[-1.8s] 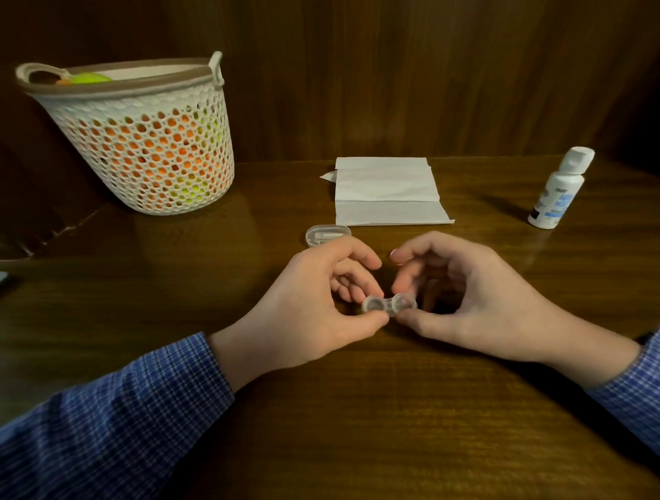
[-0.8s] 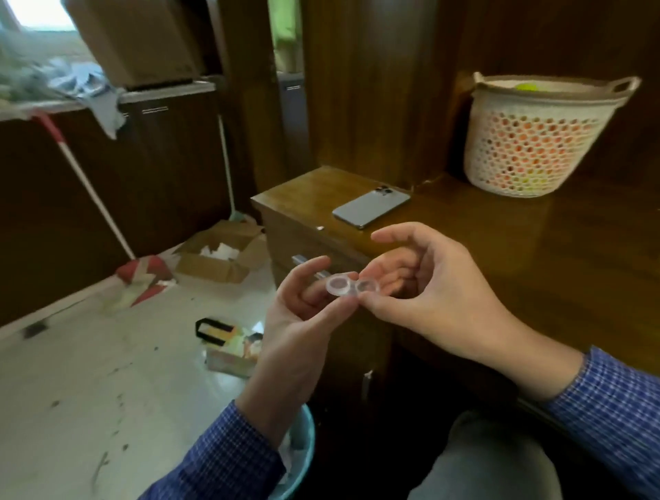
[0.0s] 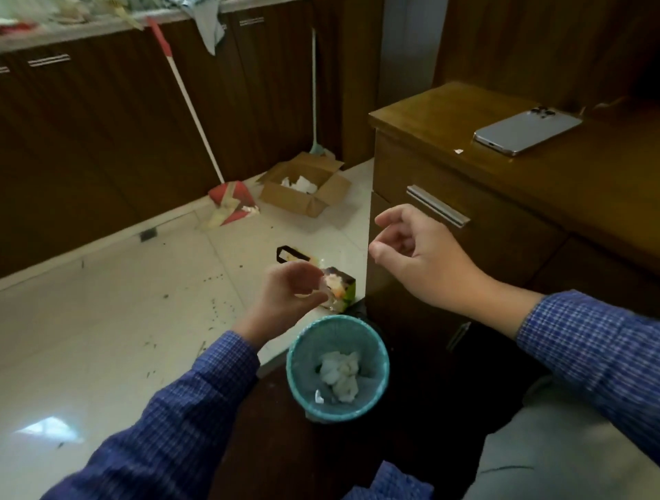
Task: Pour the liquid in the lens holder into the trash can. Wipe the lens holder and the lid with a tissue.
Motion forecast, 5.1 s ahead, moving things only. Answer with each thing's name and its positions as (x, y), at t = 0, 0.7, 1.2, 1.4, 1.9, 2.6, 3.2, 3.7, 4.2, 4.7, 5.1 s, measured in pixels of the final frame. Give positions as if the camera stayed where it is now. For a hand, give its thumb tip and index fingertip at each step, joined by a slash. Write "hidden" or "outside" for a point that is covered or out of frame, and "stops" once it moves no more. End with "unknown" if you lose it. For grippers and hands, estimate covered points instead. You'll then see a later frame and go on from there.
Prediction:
clear twin-well lens holder: (323, 286) (329, 287) (456, 190) (654, 153) outside outside outside stops
left hand: (326, 298)/(323, 279) (325, 292)/(335, 280) (464, 196)/(463, 170) outside/(656, 124) outside outside outside outside outside outside outside
right hand: (368, 244)/(373, 222) (386, 261)/(385, 245) (504, 204)/(508, 178) outside outside outside outside outside outside unknown

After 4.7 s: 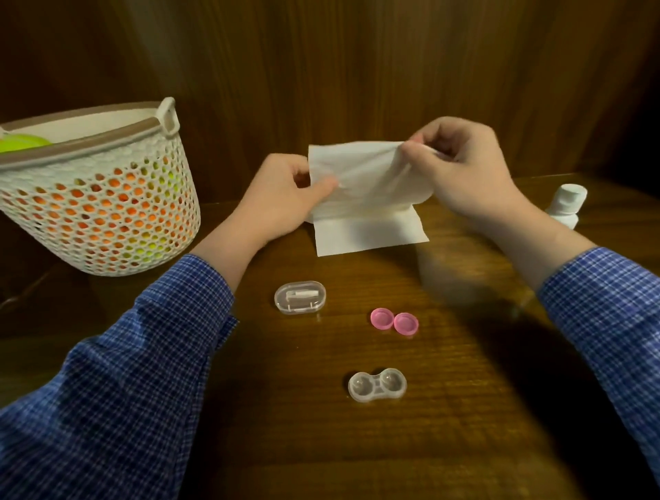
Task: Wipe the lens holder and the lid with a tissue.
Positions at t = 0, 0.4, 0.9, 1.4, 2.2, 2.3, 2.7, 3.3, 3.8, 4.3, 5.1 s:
white tissue sheet: (368, 181) (371, 187) (384, 168) (348, 214) (378, 334) (370, 330) (375, 314) (383, 292) (370, 320) (374, 307) (384, 315)
left hand: (337, 176)/(345, 170) (344, 225)/(355, 203) (358, 214)/(363, 184) (300, 199)/(319, 182) (291, 263)/(319, 279) (327, 311)/(330, 283) (337, 314)/(348, 277) (309, 317)/(346, 301) (324, 306)/(335, 301) (348, 336)/(351, 281) (321, 335)/(347, 368)
right hand: (406, 142)/(403, 153) (408, 141)/(400, 157) (450, 92)/(438, 103) (488, 144)/(433, 187) (388, 332)/(407, 339) (385, 332)/(393, 339) (386, 300)/(365, 315) (422, 299)/(393, 286) (419, 291)/(405, 326) (393, 311)/(393, 268) (428, 313)/(407, 343)

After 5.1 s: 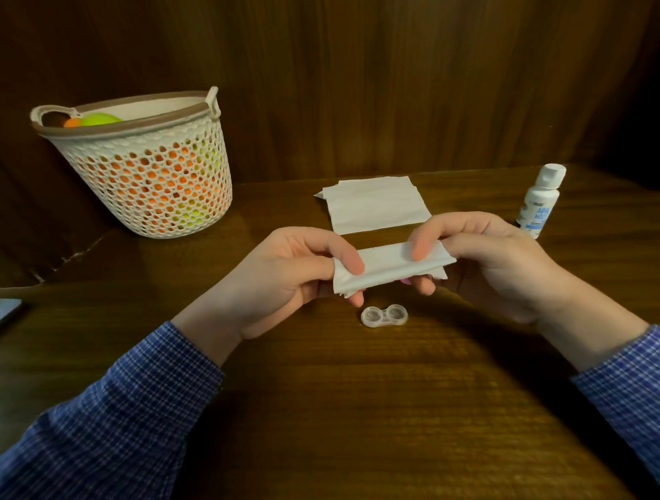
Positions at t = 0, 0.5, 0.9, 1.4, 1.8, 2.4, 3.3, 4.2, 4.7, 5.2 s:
clear twin-well lens holder: (384, 315) (384, 315) (384, 315) (383, 315) (377, 320) (379, 283) (376, 285) (380, 279) (378, 286) (376, 273)
white tissue sheet: (392, 266) (387, 285) (406, 269) (420, 307) (407, 320) (412, 294) (404, 302) (403, 294) (401, 307) (428, 301)
left hand: (344, 265)/(365, 276) (380, 286)/(389, 286) (390, 274)/(408, 289) (389, 322)/(389, 304) (380, 332)/(385, 324) (380, 296)/(391, 281) (378, 292)/(392, 298) (382, 279)/(400, 292) (381, 294)/(394, 310) (378, 284)/(388, 271)
right hand: (425, 243)/(409, 258) (400, 264)/(384, 266) (409, 238)/(392, 242) (406, 315)/(388, 309) (398, 330)/(381, 325) (395, 296)/(383, 291) (394, 307)/(375, 303) (399, 291)/(381, 277) (395, 310)/(372, 309) (403, 282)/(376, 281)

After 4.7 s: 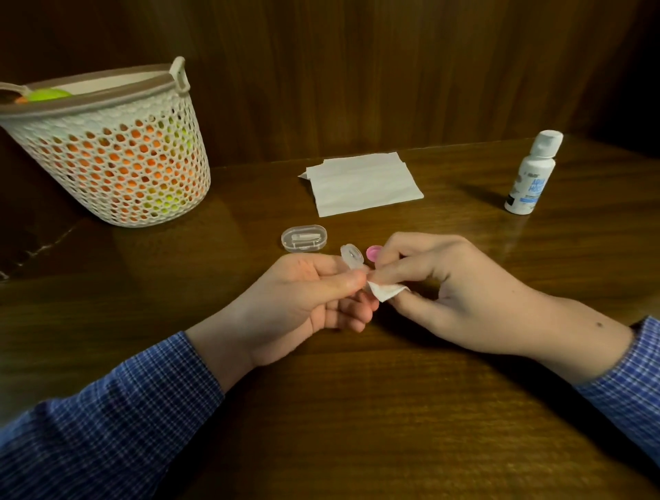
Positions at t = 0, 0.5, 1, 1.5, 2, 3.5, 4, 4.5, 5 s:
clear twin-well lens holder: (361, 268) (358, 255) (357, 254) (357, 261) (358, 276) (356, 292) (352, 306) stops
white tissue sheet: (387, 290) (414, 283) (387, 266) (408, 301) (384, 297) (420, 290) (433, 274) (390, 297) (385, 314)
left hand: (364, 277)/(379, 293) (360, 267)/(372, 252) (363, 266)/(375, 254) (362, 272)/(369, 266) (362, 278)/(369, 296) (372, 296)/(374, 277) (347, 336)/(360, 255) (365, 323)/(369, 285) (361, 325)/(365, 292)
right hand: (380, 294)/(355, 293) (386, 263)/(358, 263) (376, 267)/(356, 271) (380, 278)/(358, 280) (389, 285)/(359, 276) (380, 265)/(384, 269) (392, 246)/(398, 253) (378, 305)/(361, 301) (368, 324)/(347, 317)

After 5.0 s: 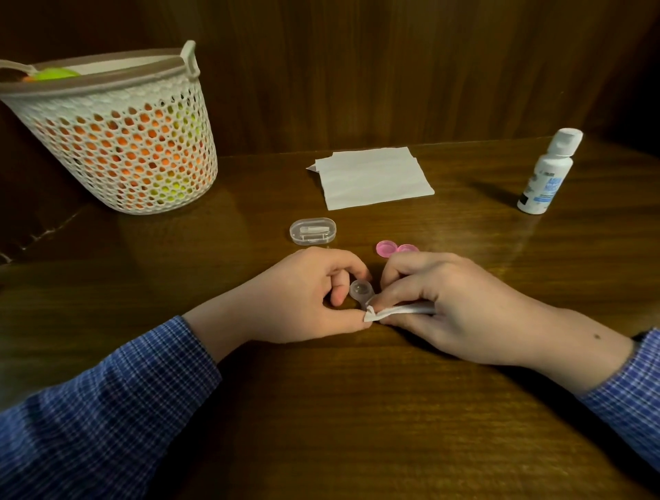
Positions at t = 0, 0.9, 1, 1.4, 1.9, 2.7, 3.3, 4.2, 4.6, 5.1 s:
clear twin-well lens holder: (366, 300) (368, 252) (369, 253) (368, 257) (373, 268) (370, 266) (371, 261) stops
white tissue sheet: (397, 310) (409, 262) (409, 265) (404, 275) (406, 274) (398, 285) (431, 286) (429, 238) (448, 232) (434, 286)
left hand: (371, 321)/(375, 287) (374, 273)/(391, 264) (376, 273)/(391, 264) (371, 273)/(393, 261) (375, 279)/(394, 279) (373, 273)/(388, 288) (374, 270)/(392, 279) (374, 261)/(387, 268) (375, 263)/(388, 269) (375, 268)/(390, 273)
right hand: (379, 320)/(357, 312) (398, 267)/(371, 255) (394, 268)/(367, 259) (390, 283)/(365, 266) (393, 283)/(378, 287) (386, 292)/(361, 282) (415, 262)/(384, 264) (407, 243)/(407, 228) (402, 248)/(398, 229) (393, 287)/(371, 266)

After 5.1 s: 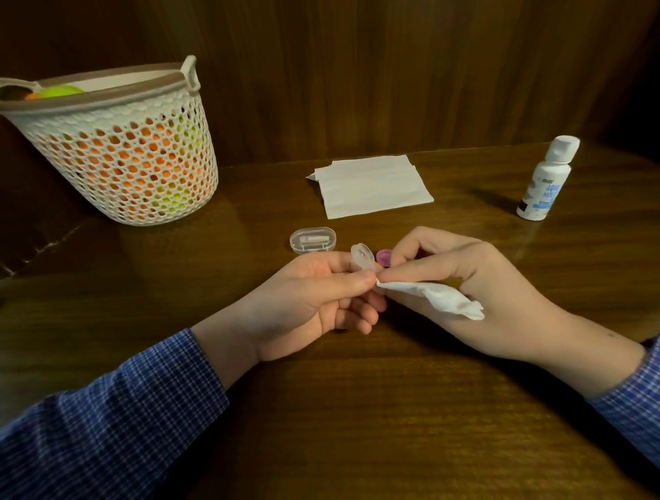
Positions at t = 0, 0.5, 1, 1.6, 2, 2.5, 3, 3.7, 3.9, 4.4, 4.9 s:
clear twin-well lens holder: (369, 267) (370, 273) (369, 270) (369, 274) (372, 272) (370, 272) (369, 283) (371, 310) stops
white tissue sheet: (433, 296) (436, 281) (442, 262) (432, 293) (437, 256) (437, 295) (432, 283) (430, 304) (429, 306) (431, 304) (466, 214)
left hand: (374, 278)/(390, 283) (373, 285)/(390, 289) (374, 275)/(385, 286) (376, 284)/(389, 293) (376, 282)/(390, 288) (372, 278)/(386, 290) (378, 298)/(391, 298) (371, 326)/(373, 311) (366, 323)/(373, 309) (364, 321)/(371, 305) (366, 272)/(370, 257)
right hand: (392, 297)/(369, 277) (386, 294)/(374, 294) (404, 265)/(387, 256) (387, 301)/(372, 297) (399, 297)/(387, 271) (394, 291)/(374, 278) (390, 308)/(380, 307) (404, 317)/(387, 319) (403, 320)/(386, 319) (398, 312)/(383, 314) (429, 228)/(461, 223)

